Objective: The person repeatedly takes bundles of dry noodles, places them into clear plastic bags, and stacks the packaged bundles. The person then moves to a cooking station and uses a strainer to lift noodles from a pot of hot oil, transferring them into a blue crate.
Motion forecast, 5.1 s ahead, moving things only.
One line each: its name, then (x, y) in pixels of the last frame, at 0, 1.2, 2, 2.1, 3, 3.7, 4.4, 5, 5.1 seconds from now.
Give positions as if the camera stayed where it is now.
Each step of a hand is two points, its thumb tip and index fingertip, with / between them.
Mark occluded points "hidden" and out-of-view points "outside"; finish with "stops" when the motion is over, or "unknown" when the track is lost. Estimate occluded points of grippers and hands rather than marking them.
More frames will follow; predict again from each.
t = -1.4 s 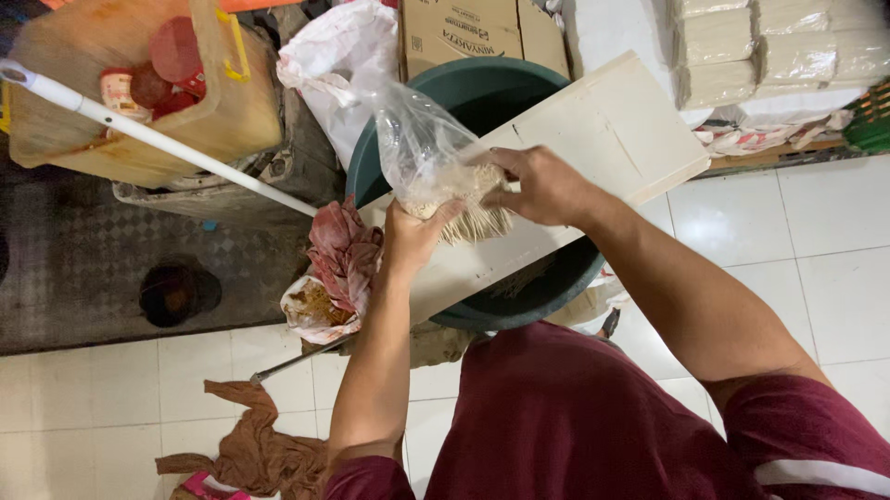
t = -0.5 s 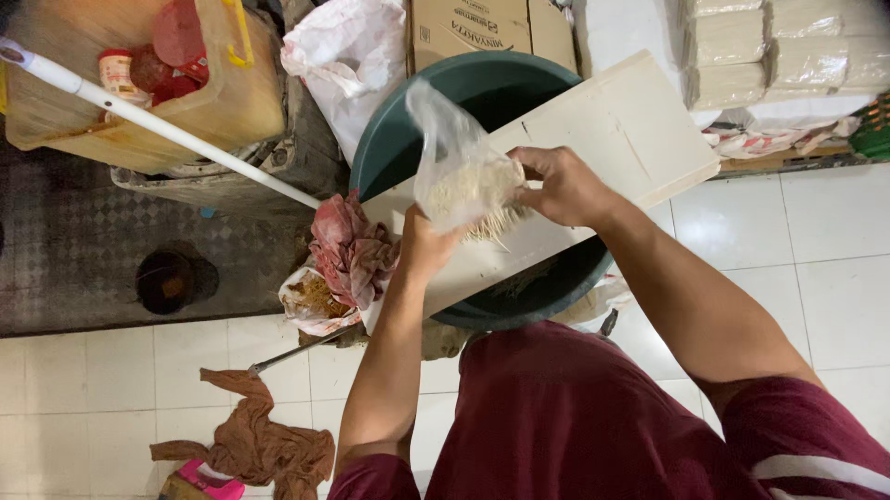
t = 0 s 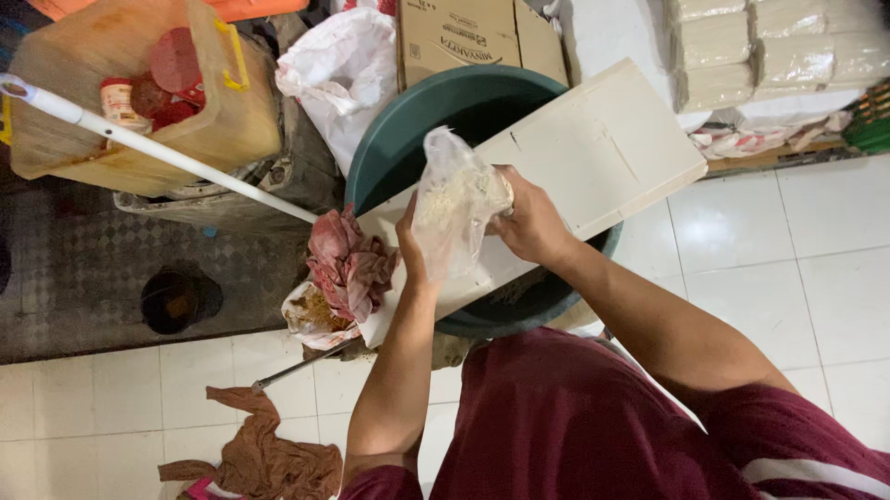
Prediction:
bundle of dry noodles in a clear plastic bag: (456, 206) (477, 192) (478, 208) (479, 194) (540, 287) (501, 182) (497, 190) (487, 200) (482, 205)
left hand: (460, 212)/(445, 189) (478, 215)/(464, 195) (475, 217)/(452, 189) (481, 216)/(463, 193) (536, 300)/(534, 276) (500, 208)/(490, 188) (501, 211)/(480, 171) (496, 223)/(480, 190) (491, 219)/(479, 196)
right hand: (482, 216)/(475, 176) (484, 222)/(488, 175) (502, 216)/(494, 184) (498, 222)/(493, 184) (541, 284)/(534, 249) (497, 207)/(514, 143) (504, 218)/(507, 173) (499, 222)/(497, 181) (499, 224)/(495, 176)

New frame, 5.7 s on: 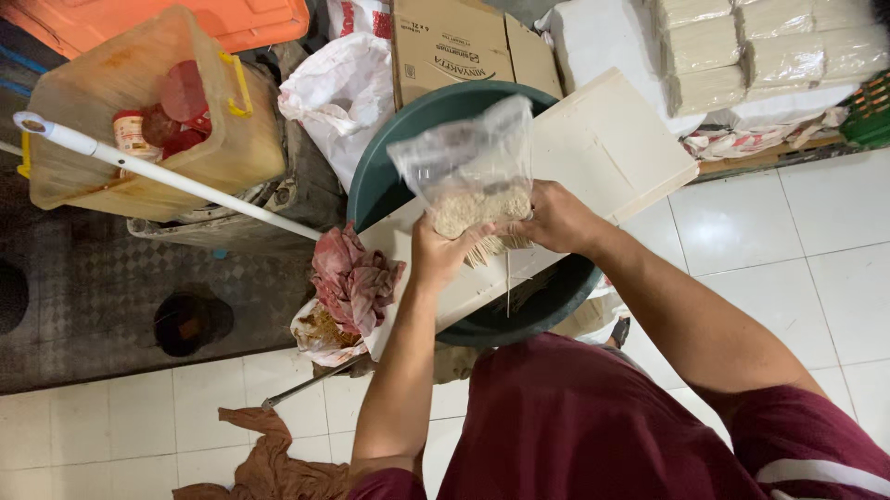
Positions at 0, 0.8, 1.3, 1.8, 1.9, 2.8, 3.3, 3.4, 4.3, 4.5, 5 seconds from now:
bundle of dry noodles in a clear plastic bag: (480, 208) (553, 291) (491, 186) (473, 205) (469, 202) (479, 204) (516, 262) (540, 306) (635, 255) (552, 229) (477, 202)
left hand: (487, 224)/(478, 213) (536, 315)/(539, 291) (494, 208)/(491, 192) (484, 221)/(467, 189) (479, 218)/(463, 194) (491, 226)/(463, 181) (483, 231)/(487, 231) (508, 276)/(526, 271) (540, 265)/(533, 241) (565, 239)/(538, 186) (479, 222)/(467, 201)
right hand: (495, 228)/(492, 186) (570, 281)/(552, 264) (505, 201)/(505, 157) (487, 221)/(481, 170) (480, 223)/(481, 158) (490, 220)/(490, 176) (527, 219)/(511, 222) (550, 271)/(549, 262) (662, 242)/(645, 227) (562, 215)/(555, 190) (497, 221)/(499, 167)

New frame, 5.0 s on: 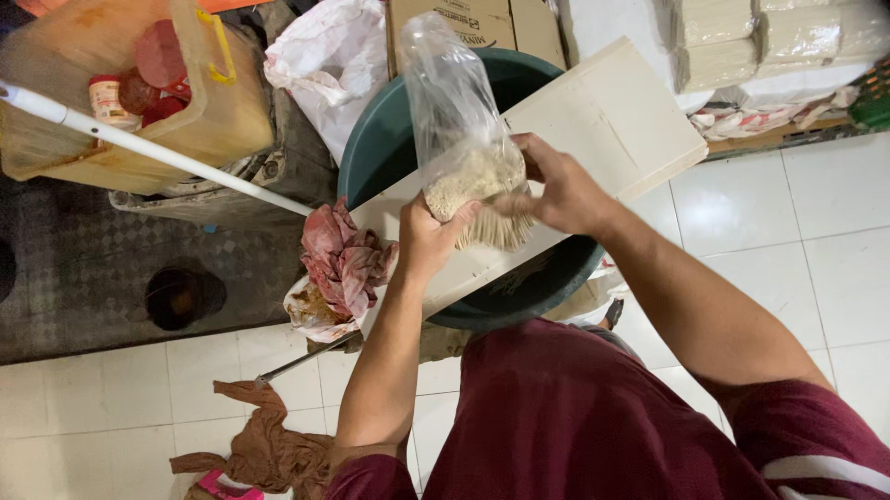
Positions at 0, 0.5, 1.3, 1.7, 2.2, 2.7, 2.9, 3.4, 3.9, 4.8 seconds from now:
bundle of dry noodles in a clear plastic bag: (477, 186) (474, 186) (480, 182) (521, 260) (552, 287) (520, 197) (522, 195) (502, 185) (464, 228) (550, 255)
left hand: (478, 207)/(466, 185) (489, 209)/(454, 162) (488, 212)/(462, 170) (494, 232)/(496, 222) (538, 286)/(536, 257) (515, 216)/(523, 212) (517, 233)/(526, 227) (492, 214)/(508, 211) (456, 273)/(420, 187) (542, 235)/(521, 213)
right hand: (497, 207)/(501, 149) (496, 214)/(492, 166) (490, 200)/(487, 167) (536, 210)/(524, 212) (553, 247)/(546, 236) (535, 211)/(531, 207) (540, 235)/(550, 199) (548, 230)/(549, 171) (465, 151)/(433, 143) (553, 248)/(544, 227)

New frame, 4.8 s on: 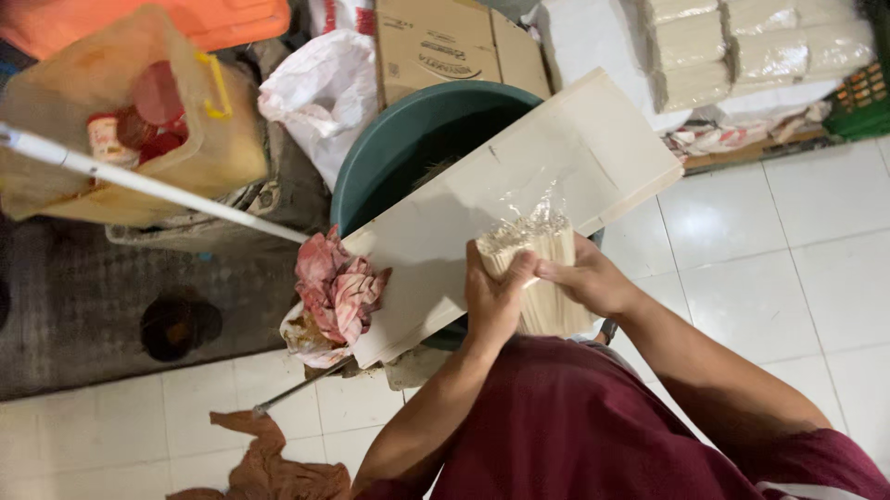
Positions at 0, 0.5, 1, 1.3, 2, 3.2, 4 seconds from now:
bundle of dry noodles in a clear plastic bag: (534, 275) (563, 295) (484, 231) (489, 228) (482, 235) (504, 248) (513, 298)
left hand: (523, 257)/(505, 235) (555, 313)/(557, 300) (494, 256)/(470, 219) (470, 250)/(462, 227) (424, 188)/(420, 183) (499, 264)/(482, 238) (498, 260)/(470, 221)
right hand: (537, 267)/(529, 247) (575, 314)/(559, 292) (491, 255)/(486, 219) (497, 254)/(490, 229) (492, 260)/(487, 231) (523, 225)/(516, 211) (539, 298)/(522, 252)

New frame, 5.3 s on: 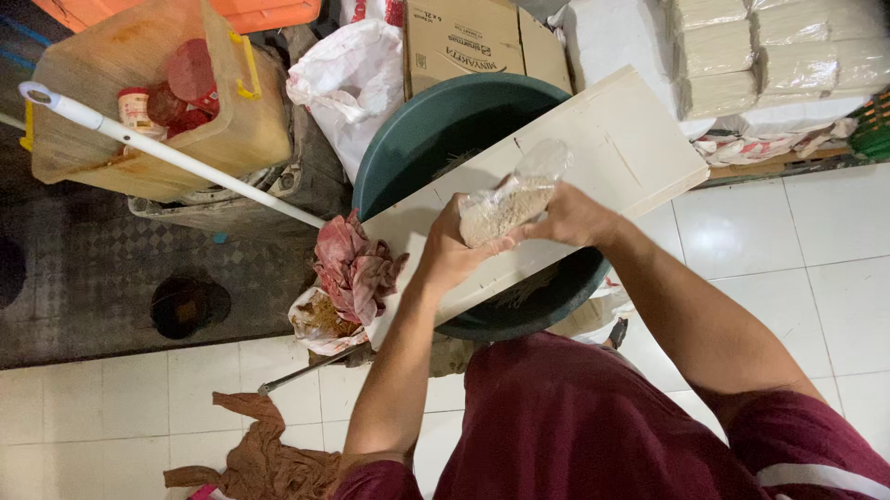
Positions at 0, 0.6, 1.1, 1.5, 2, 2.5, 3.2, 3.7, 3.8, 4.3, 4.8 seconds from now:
bundle of dry noodles in a clear plastic bag: (503, 211) (503, 202) (492, 202) (491, 200) (492, 204) (491, 203) (486, 186) (505, 231) (496, 200) (505, 194) (512, 205)
left hand: (514, 241)/(491, 198) (520, 241)/(481, 185) (496, 219)/(487, 195) (486, 212)/(479, 197) (495, 226)/(476, 185) (492, 220)/(480, 192) (494, 201)/(487, 186) (493, 235)/(493, 211) (494, 221)/(483, 192) (504, 225)/(483, 189) (498, 214)/(495, 193)
right hand: (514, 229)/(502, 197) (507, 215)/(502, 184) (496, 221)/(495, 180) (496, 236)/(490, 179) (493, 226)/(497, 192) (498, 227)/(495, 185) (493, 201)/(495, 169) (519, 224)/(502, 205) (505, 223)/(503, 185) (506, 215)/(509, 161) (514, 212)/(502, 189)

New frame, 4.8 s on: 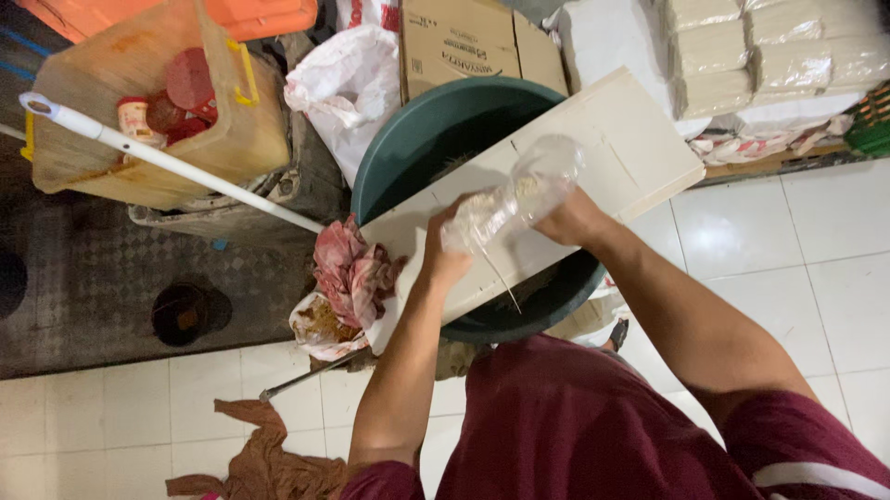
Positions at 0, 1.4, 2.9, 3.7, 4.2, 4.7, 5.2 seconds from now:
bundle of dry noodles in a clear plastic bag: (508, 206) (650, 237) (556, 297) (494, 216) (488, 221) (449, 184) (488, 201)
left hand: (494, 215)/(490, 194) (529, 303)/(493, 284) (556, 305)/(559, 296) (495, 248)/(502, 244) (485, 245)/(498, 242) (436, 237)/(401, 196) (496, 227)/(481, 193)
right hand: (510, 213)/(498, 190) (676, 231)/(652, 217) (568, 293)/(565, 289) (528, 247)/(531, 265) (540, 258)/(547, 282) (469, 154)/(471, 191) (548, 205)/(547, 183)

